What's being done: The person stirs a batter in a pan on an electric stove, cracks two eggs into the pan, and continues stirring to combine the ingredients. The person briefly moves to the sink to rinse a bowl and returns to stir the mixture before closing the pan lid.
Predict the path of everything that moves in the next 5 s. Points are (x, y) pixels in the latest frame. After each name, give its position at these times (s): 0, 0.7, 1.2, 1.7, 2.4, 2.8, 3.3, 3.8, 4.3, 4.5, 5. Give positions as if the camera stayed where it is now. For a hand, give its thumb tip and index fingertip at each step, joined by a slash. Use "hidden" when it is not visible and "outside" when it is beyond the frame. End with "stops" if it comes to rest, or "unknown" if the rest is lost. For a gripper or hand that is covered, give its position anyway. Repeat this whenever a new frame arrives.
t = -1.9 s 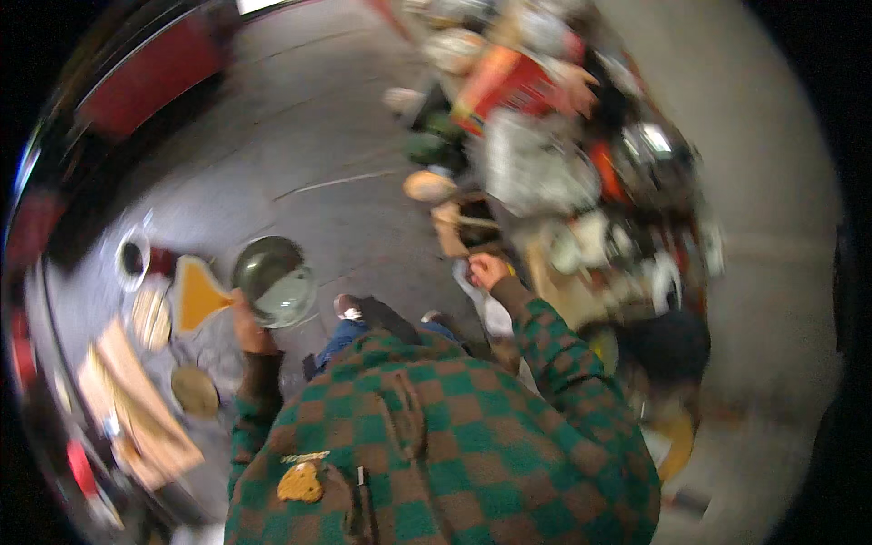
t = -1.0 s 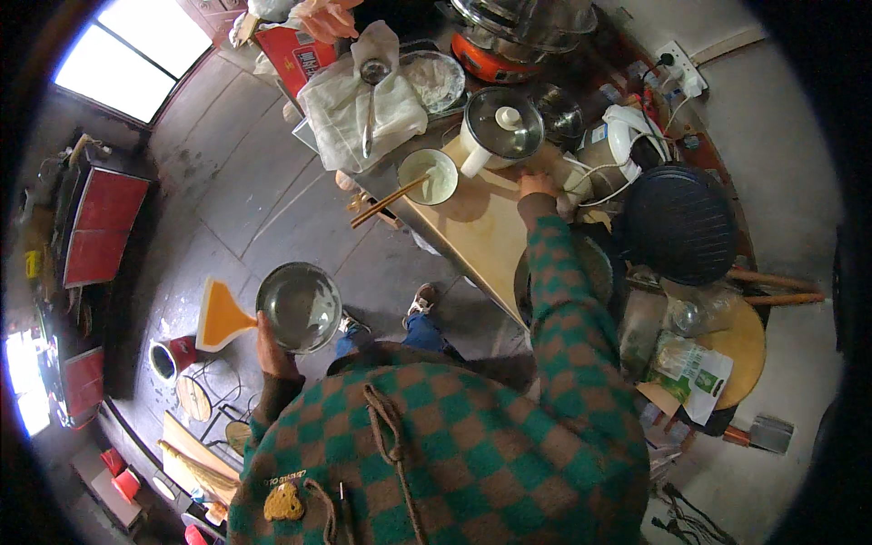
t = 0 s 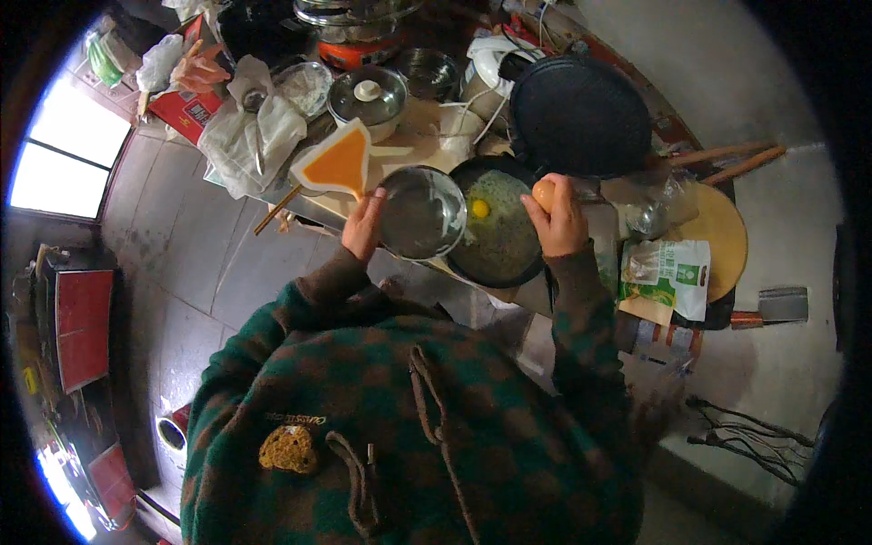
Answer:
yellow spatula with white edge: (341, 165) (238, 236) (232, 242) (212, 272) (177, 471) (215, 525) (172, 510) (82, 454) (55, 405) (49, 390) (37, 362)
steel mixing bowl: (420, 213) (327, 247) (320, 250) (281, 269) (171, 427) (191, 482) (158, 471) (73, 422) (50, 376) (46, 361) (35, 337)
brown egg: (546, 195) (528, 223) (567, 203) (539, 229) (140, 256) (97, 430) hidden hidden hidden hidden hidden
left hand: (375, 192)/(386, 197) (275, 246)/(290, 239) (269, 250)/(289, 242) (243, 280)/(259, 269) (181, 449)/(178, 444) (202, 507)/(202, 499) (160, 493)/(164, 486) (78, 441)/(80, 433) (53, 392)/(55, 387) (46, 377)/(50, 373) (35, 348)/(39, 345)
right hand: (524, 201)/(546, 182) (516, 222)/(528, 210) (553, 206)/(570, 188) (539, 201)/(534, 198) (129, 249)/(132, 250) (88, 433)/(94, 432) (94, 407)/(99, 407) (51, 280)/(54, 280) (32, 266)/(34, 267) (33, 273)/(33, 270) (37, 252)/(38, 250)

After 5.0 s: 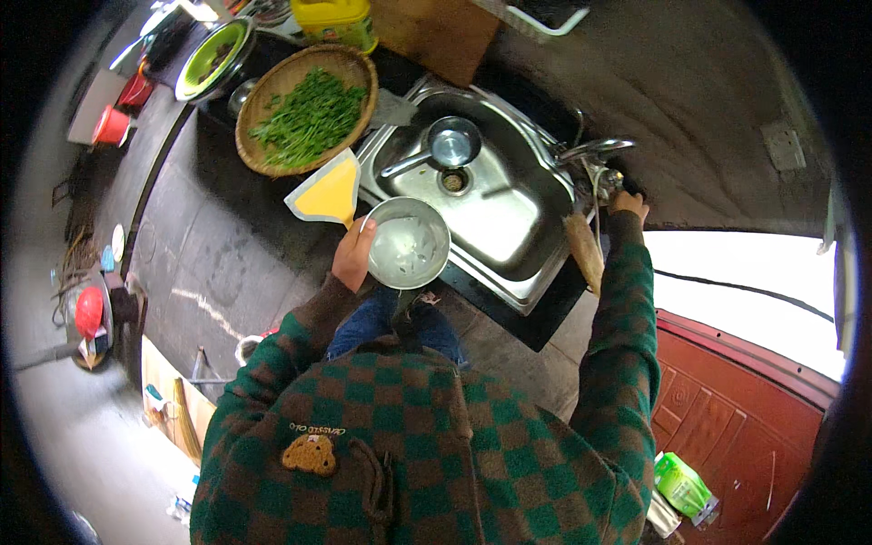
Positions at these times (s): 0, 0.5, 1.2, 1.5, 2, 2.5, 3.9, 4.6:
yellow spatula with white edge: (331, 195) (435, 138) (455, 127) (456, 122) (420, 126) (510, 139) (506, 152) (498, 121)
steel mixing bowl: (405, 243) (471, 198) (482, 185) (497, 186) (488, 212) (503, 205) stops
left hand: (370, 223)/(381, 221) (453, 174)/(445, 179) (469, 162)/(460, 170) (468, 153)/(460, 151) (427, 169)/(440, 172) (536, 181)/(543, 179) (545, 182)/(551, 181) (523, 172)/(533, 164)
right hand: (616, 201)/(618, 200) (532, 165)/(526, 159) (532, 176)/(529, 179) (501, 212)/(498, 211) (499, 225)/(505, 231) (585, 199)/(589, 199) (541, 173)/(542, 180) (604, 200)/(625, 190)

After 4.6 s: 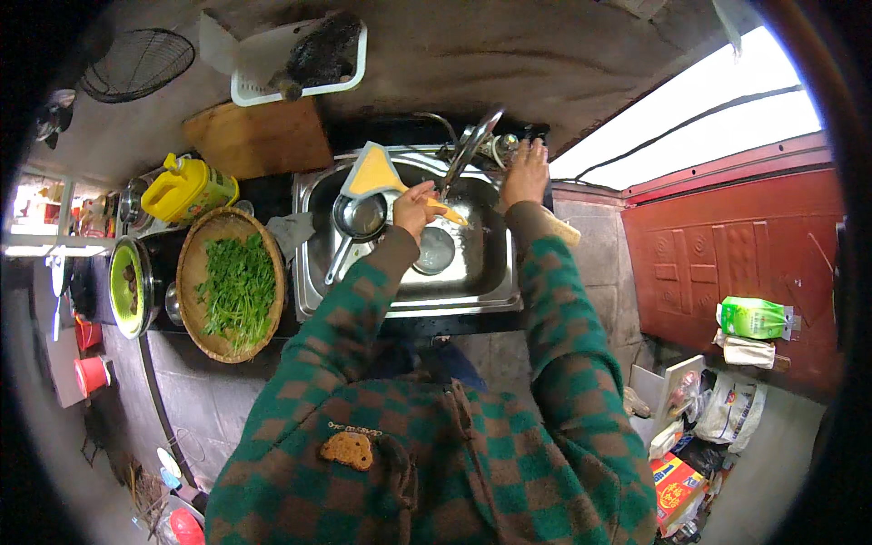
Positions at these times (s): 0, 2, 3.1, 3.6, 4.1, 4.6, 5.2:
yellow spatula with white edge: (377, 174) outside outside outside outside stops
left hand: (431, 201)/(434, 185) (598, 535)/(597, 533) outside/(576, 543) outside outside outside outside
right hand: (515, 166)/(525, 143) outside outside outside outside stops

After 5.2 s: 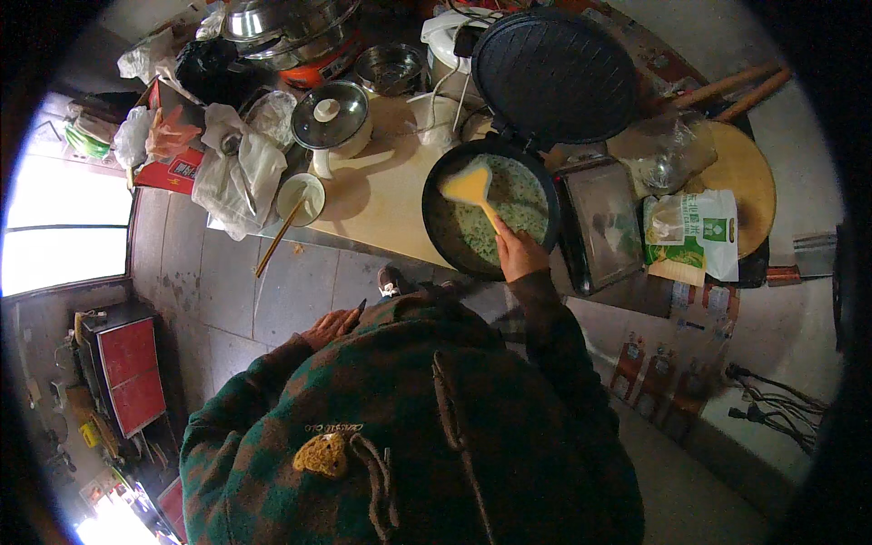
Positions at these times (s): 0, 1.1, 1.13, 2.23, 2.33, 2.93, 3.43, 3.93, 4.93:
yellow spatula with white edge: (471, 188) (487, 198) (479, 199) (506, 222) (530, 226) (547, 242) (533, 210) (482, 214) (489, 192)
left hand: (346, 335)/(356, 311) (346, 337)/(356, 313) (345, 337)/(355, 314) (380, 267)/(378, 272) (376, 266)/(373, 270) (367, 250)/(376, 269) (359, 253)/(370, 271) (368, 245)/(379, 264) (365, 249)/(374, 267)
right hand: (503, 239)/(501, 217) (510, 250)/(506, 225) (511, 253)/(507, 228) (535, 268)/(531, 246) (560, 275)/(557, 253) (567, 237)/(570, 229) (566, 223)/(564, 216) (508, 272)/(512, 249) (508, 240)/(512, 214)

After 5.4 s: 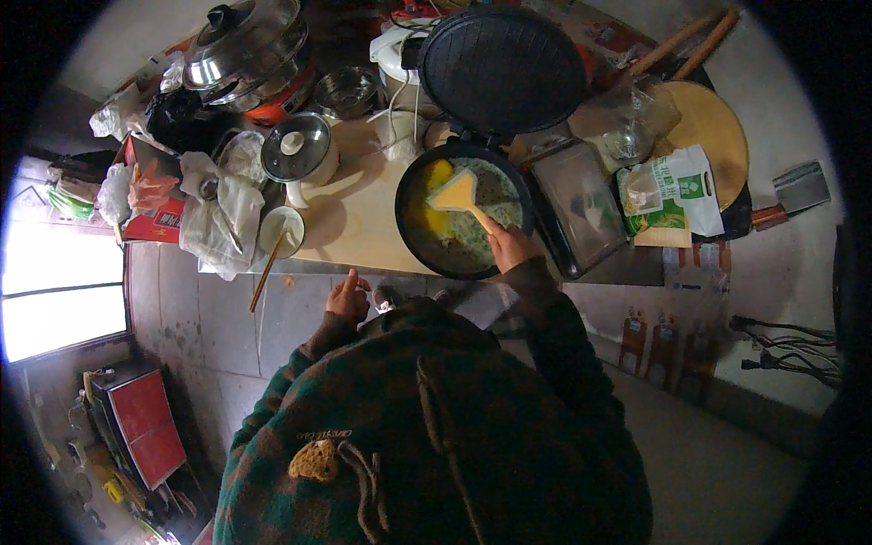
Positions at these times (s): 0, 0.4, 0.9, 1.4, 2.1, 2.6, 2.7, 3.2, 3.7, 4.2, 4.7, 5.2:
yellow spatula with white edge: (459, 195) (475, 186) (439, 191) (494, 213) (483, 207) (443, 225) (459, 244) (499, 234) (492, 220) (504, 205) (504, 224) (502, 213)
right hand: (489, 236)/(484, 211) (507, 224)/(500, 200) (482, 221)/(474, 199) (527, 267)/(527, 246) (511, 254)/(510, 232) (482, 270)/(477, 246) (507, 285)/(497, 263) (559, 263)/(549, 247) (551, 250)/(540, 234) (557, 222)/(547, 210) (561, 249)/(552, 236) (558, 255)/(551, 238)

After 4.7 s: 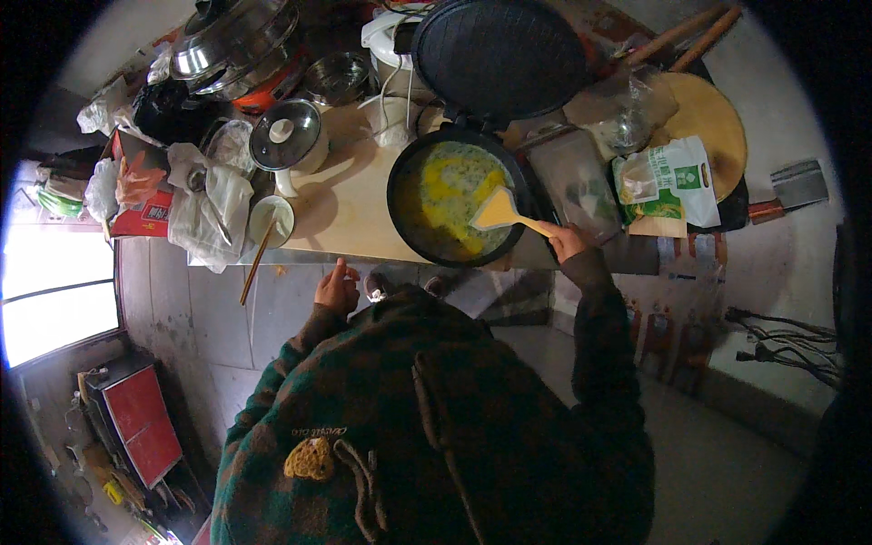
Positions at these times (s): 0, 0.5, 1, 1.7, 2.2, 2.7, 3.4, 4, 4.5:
yellow spatula with white edge: (499, 211) (497, 200) (496, 198) (500, 191) (498, 197) (459, 202) (460, 189) (488, 163) (489, 192)
left hand: (339, 258)/(351, 276) (336, 258)/(350, 277) (336, 257)/(351, 275) (333, 258)/(349, 277) (331, 264)/(343, 281) stops
right hand: (556, 238)/(547, 224) (554, 243)/(547, 226) (541, 239)/(538, 225) (551, 248)/(543, 234) (505, 219)/(507, 205) (455, 181)/(465, 180) (492, 143)/(488, 155) (546, 128)/(537, 139) (560, 177)/(546, 180)

